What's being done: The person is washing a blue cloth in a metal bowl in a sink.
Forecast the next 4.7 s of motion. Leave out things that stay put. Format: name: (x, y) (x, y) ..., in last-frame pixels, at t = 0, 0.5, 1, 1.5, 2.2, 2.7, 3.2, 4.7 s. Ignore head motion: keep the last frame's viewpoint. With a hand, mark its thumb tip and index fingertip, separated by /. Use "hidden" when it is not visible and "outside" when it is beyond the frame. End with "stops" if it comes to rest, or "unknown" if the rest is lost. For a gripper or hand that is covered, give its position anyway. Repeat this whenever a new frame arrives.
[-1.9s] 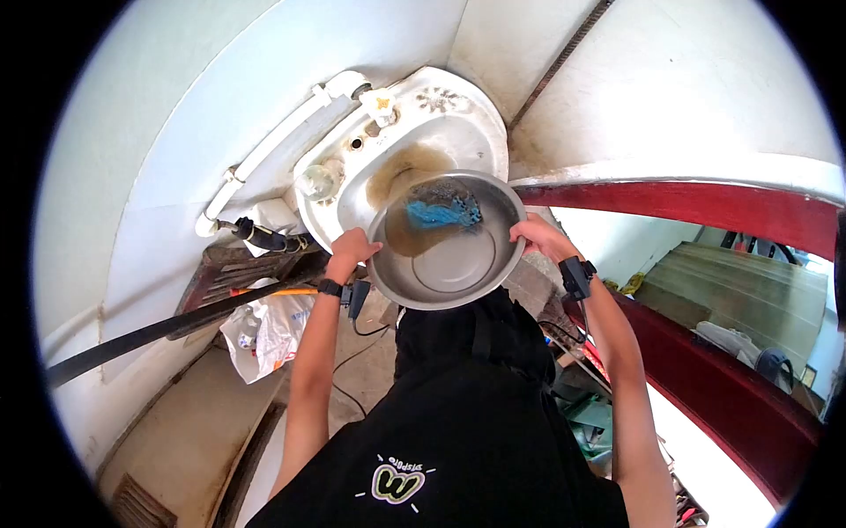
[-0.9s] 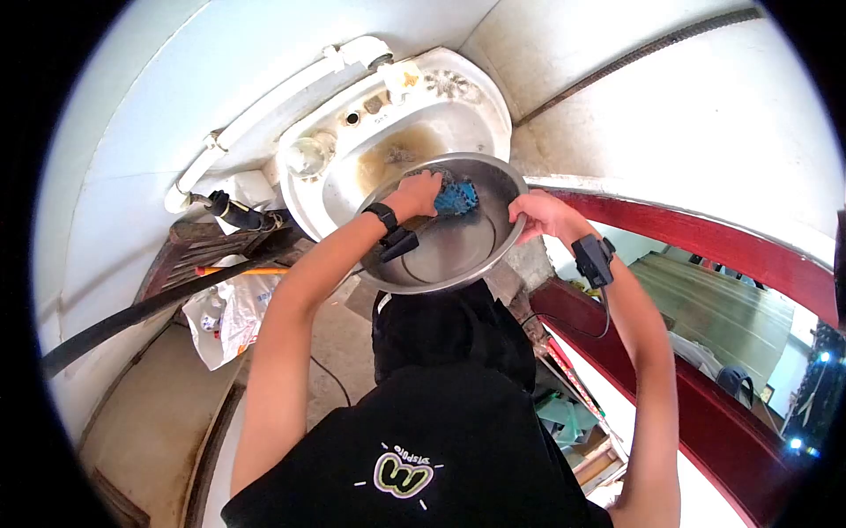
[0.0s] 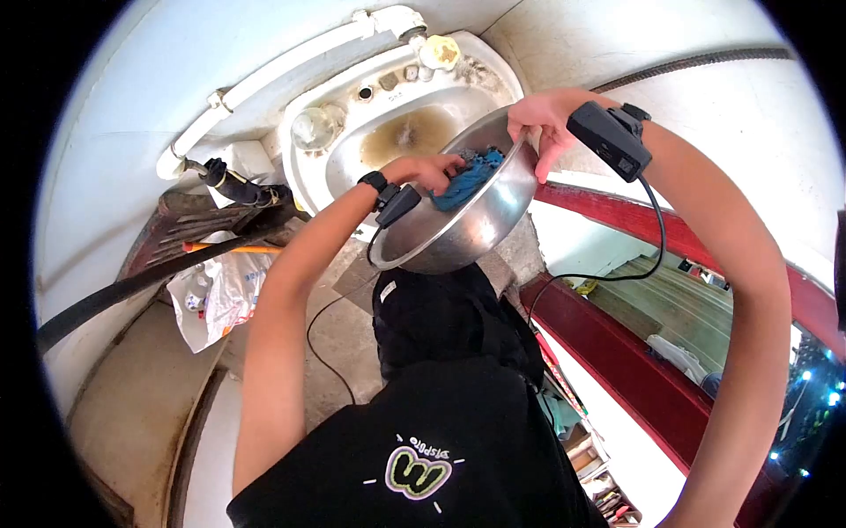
round metal bowl: (457, 198) (449, 190) (435, 176) (426, 176) (421, 173) (428, 177) stops
blue cloth: (467, 181) (445, 147) (401, 132) stops
grey steel wool scourer: (465, 158) (437, 126) (423, 118) stops
left hand: (438, 191)/(464, 164) (419, 151)/(435, 126) (462, 75)/(444, 45) (473, 58)/(446, 41) (475, 62)/(449, 42) (469, 58)/(450, 50) (477, 71)/(445, 34) (384, 75)/(406, 72)
right hand: (520, 129)/(525, 142) (534, 178)/(530, 183) (509, 193)/(505, 186) (501, 192)/(494, 187) (498, 185)/(497, 177) (499, 202)/(499, 200) (502, 202)/(500, 197) (431, 68)/(410, 64)

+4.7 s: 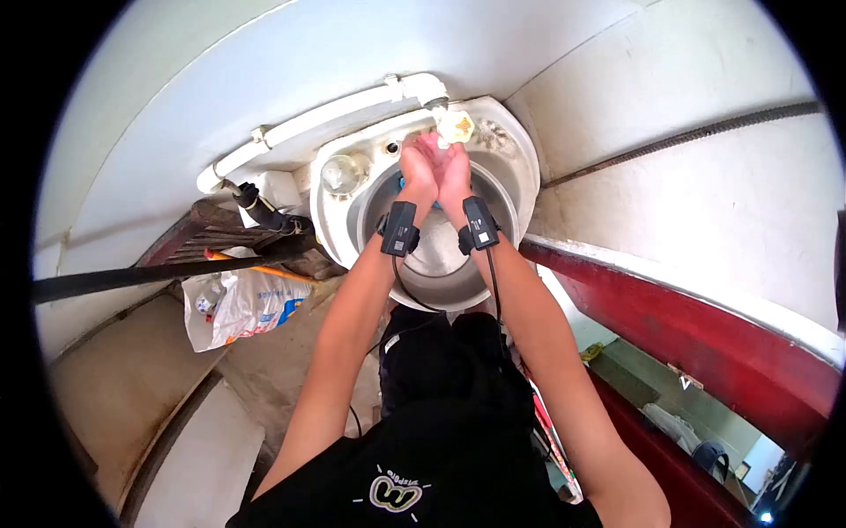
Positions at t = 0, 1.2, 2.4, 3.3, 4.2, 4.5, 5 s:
blue cloth: (402, 183) (432, 199) (423, 183) (435, 196) (422, 193) (423, 194) (415, 188)
left hand: (409, 136)/(430, 135) (418, 203)/(415, 199) (428, 160)/(435, 172) (429, 198)/(417, 201) (412, 169)/(421, 160) (415, 172)/(425, 160) (413, 181)/(422, 167)
right hand: (451, 135)/(433, 128) (470, 209)/(476, 200) (443, 167)/(442, 171) (456, 182)/(460, 166) (446, 194)/(448, 181) (447, 192)/(453, 178) (435, 191)/(437, 188)

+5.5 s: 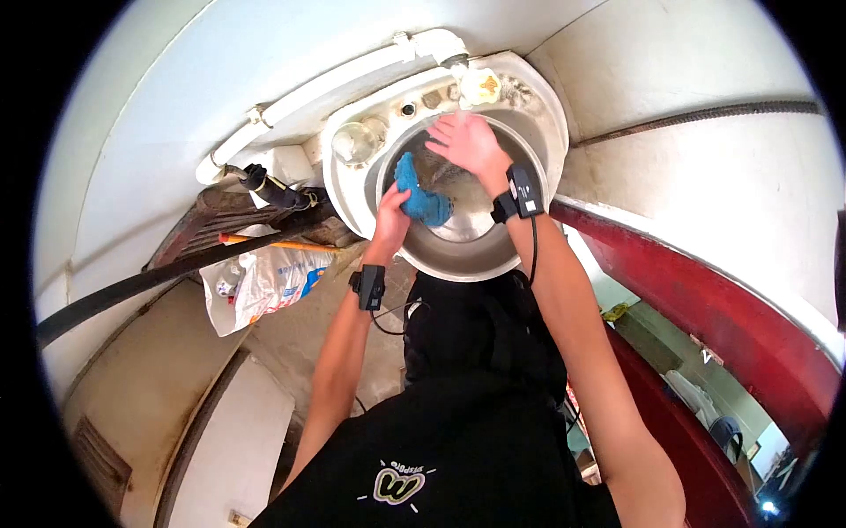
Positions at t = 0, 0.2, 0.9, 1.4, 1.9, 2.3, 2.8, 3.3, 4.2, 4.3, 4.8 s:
blue cloth: (420, 201) (423, 205) (429, 194) (447, 162) (449, 166) (453, 143) (454, 165) (453, 163) (448, 150) (448, 145) (467, 147)
left hand: (408, 186)/(415, 166) (410, 189)/(417, 172) (409, 174)/(413, 157) (437, 123)/(439, 134) (449, 119)/(456, 134) (445, 105)/(450, 120) (455, 122)/(465, 132) (455, 120)/(465, 131) (447, 116)/(458, 129) (432, 109)/(440, 118) (452, 114)/(451, 116)
right hand: (456, 106)/(436, 112) (460, 121)/(441, 122) (454, 179)/(454, 193) (460, 141)/(456, 154) (462, 121)/(462, 135) (468, 120)/(462, 135) (477, 109)/(471, 128) (474, 116)/(470, 132) (481, 114)/(478, 130) (485, 112)/(478, 126) (492, 123)/(486, 128)

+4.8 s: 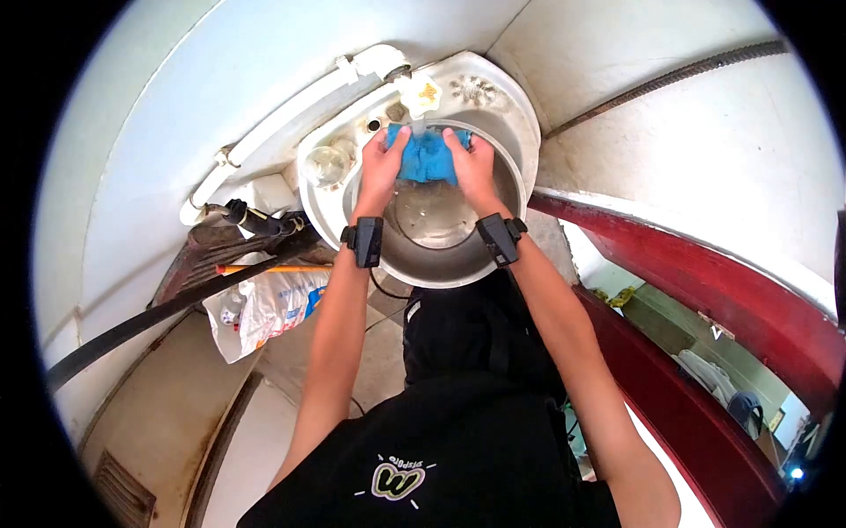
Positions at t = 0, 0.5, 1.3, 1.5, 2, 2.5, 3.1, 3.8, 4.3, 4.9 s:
blue cloth: (427, 156) (419, 154) (421, 157) (427, 156) (427, 149) (432, 137) (437, 152) (422, 147) (429, 151) (426, 155)
left hand: (407, 126)/(409, 127) (394, 115)/(400, 120) (422, 112)/(420, 119) (422, 122)/(431, 137) (412, 126)/(416, 132) (414, 129)/(420, 137) (414, 171)/(422, 152) (415, 154)/(421, 135) (399, 169)/(398, 125) (410, 162)/(421, 127)
right hand: (447, 128)/(444, 134) (448, 126)/(441, 143) (428, 140)/(426, 153) (445, 120)/(443, 141) (455, 112)/(454, 132) (424, 133)/(424, 151) (434, 143)/(429, 136) (426, 149)/(428, 144) (411, 149)/(411, 149) (405, 162)/(410, 163)

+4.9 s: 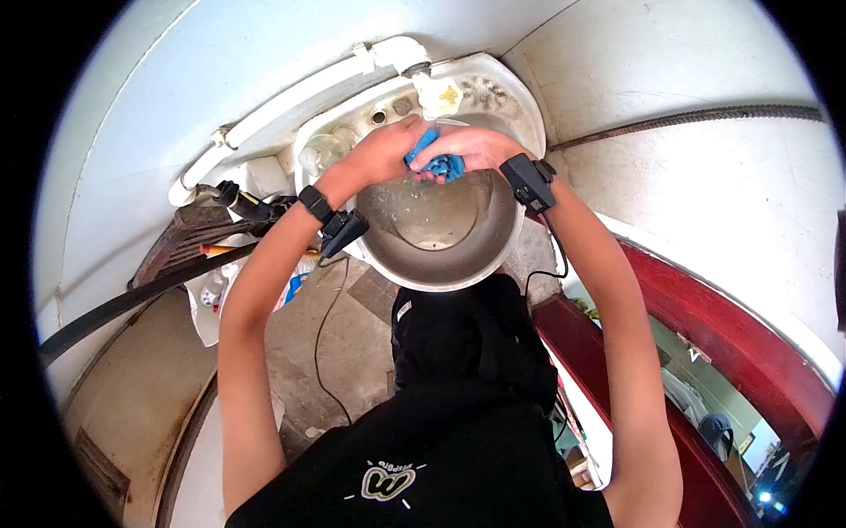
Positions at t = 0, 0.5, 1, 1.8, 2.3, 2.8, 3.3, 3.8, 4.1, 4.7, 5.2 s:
blue cloth: (434, 157) (434, 146) (427, 151) (418, 140) (429, 152) (434, 143) (428, 166) (426, 201) (423, 208) (420, 217) (420, 223)
left hand: (415, 161)/(432, 127) (415, 146)/(428, 118) (415, 157)/(408, 147) (387, 161)/(390, 143) (395, 154)/(416, 120) (410, 144)/(421, 122) (419, 171)/(415, 157) (418, 215)/(432, 186) (404, 209)/(418, 182) (414, 206)/(416, 196) (407, 222)/(406, 216)
right hand: (413, 163)/(417, 164) (422, 157)/(426, 156) (426, 159)/(427, 149) (416, 151)/(411, 118) (435, 134)/(412, 131) (424, 157)/(426, 155) (422, 174)/(428, 165) (432, 207)/(435, 194) (416, 234)/(419, 227) (417, 233)/(425, 225) (430, 220)/(433, 215)

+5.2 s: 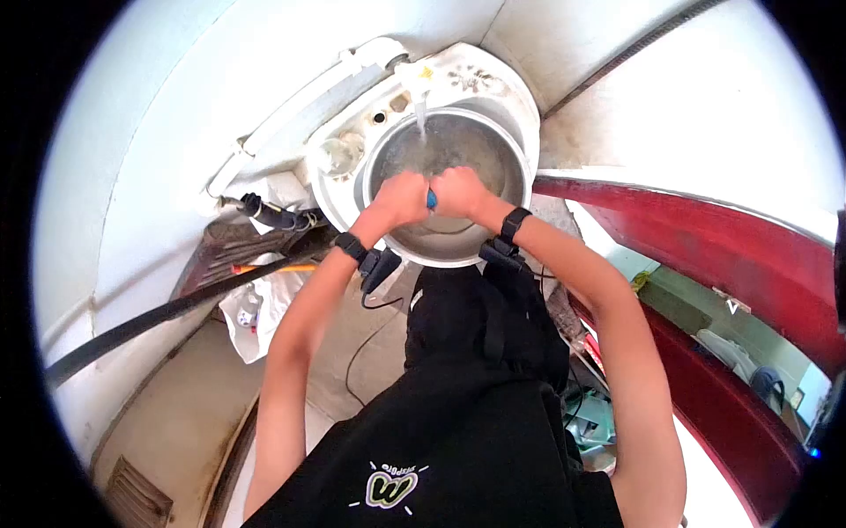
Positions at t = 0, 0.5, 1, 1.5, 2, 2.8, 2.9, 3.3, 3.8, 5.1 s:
round metal bowl: (447, 187) (447, 187) (447, 187) (447, 186) (448, 188) (447, 217) stops
blue cloth: (431, 199) (474, 157) (518, 155) (527, 170) (528, 165) (537, 200) (537, 200) (538, 199) (540, 197) (538, 182)
left hand: (418, 200)/(416, 195) (443, 74)/(401, 63) (435, 90)/(416, 82) (391, 155)/(376, 134) (387, 223)/(378, 206) (380, 243)/(371, 240) (380, 242)/(371, 240) (380, 241)/(371, 241) (383, 242)/(372, 241) (378, 224)/(367, 232)
right hand: (439, 196)/(442, 191) (462, 175)/(474, 157) (506, 166)/(523, 149) (522, 181)/(536, 159) (525, 182)/(521, 167) (527, 212)/(531, 206) (526, 211)/(530, 206) (526, 210)/(531, 206) (529, 209)/(532, 206) (530, 194)/(534, 196)

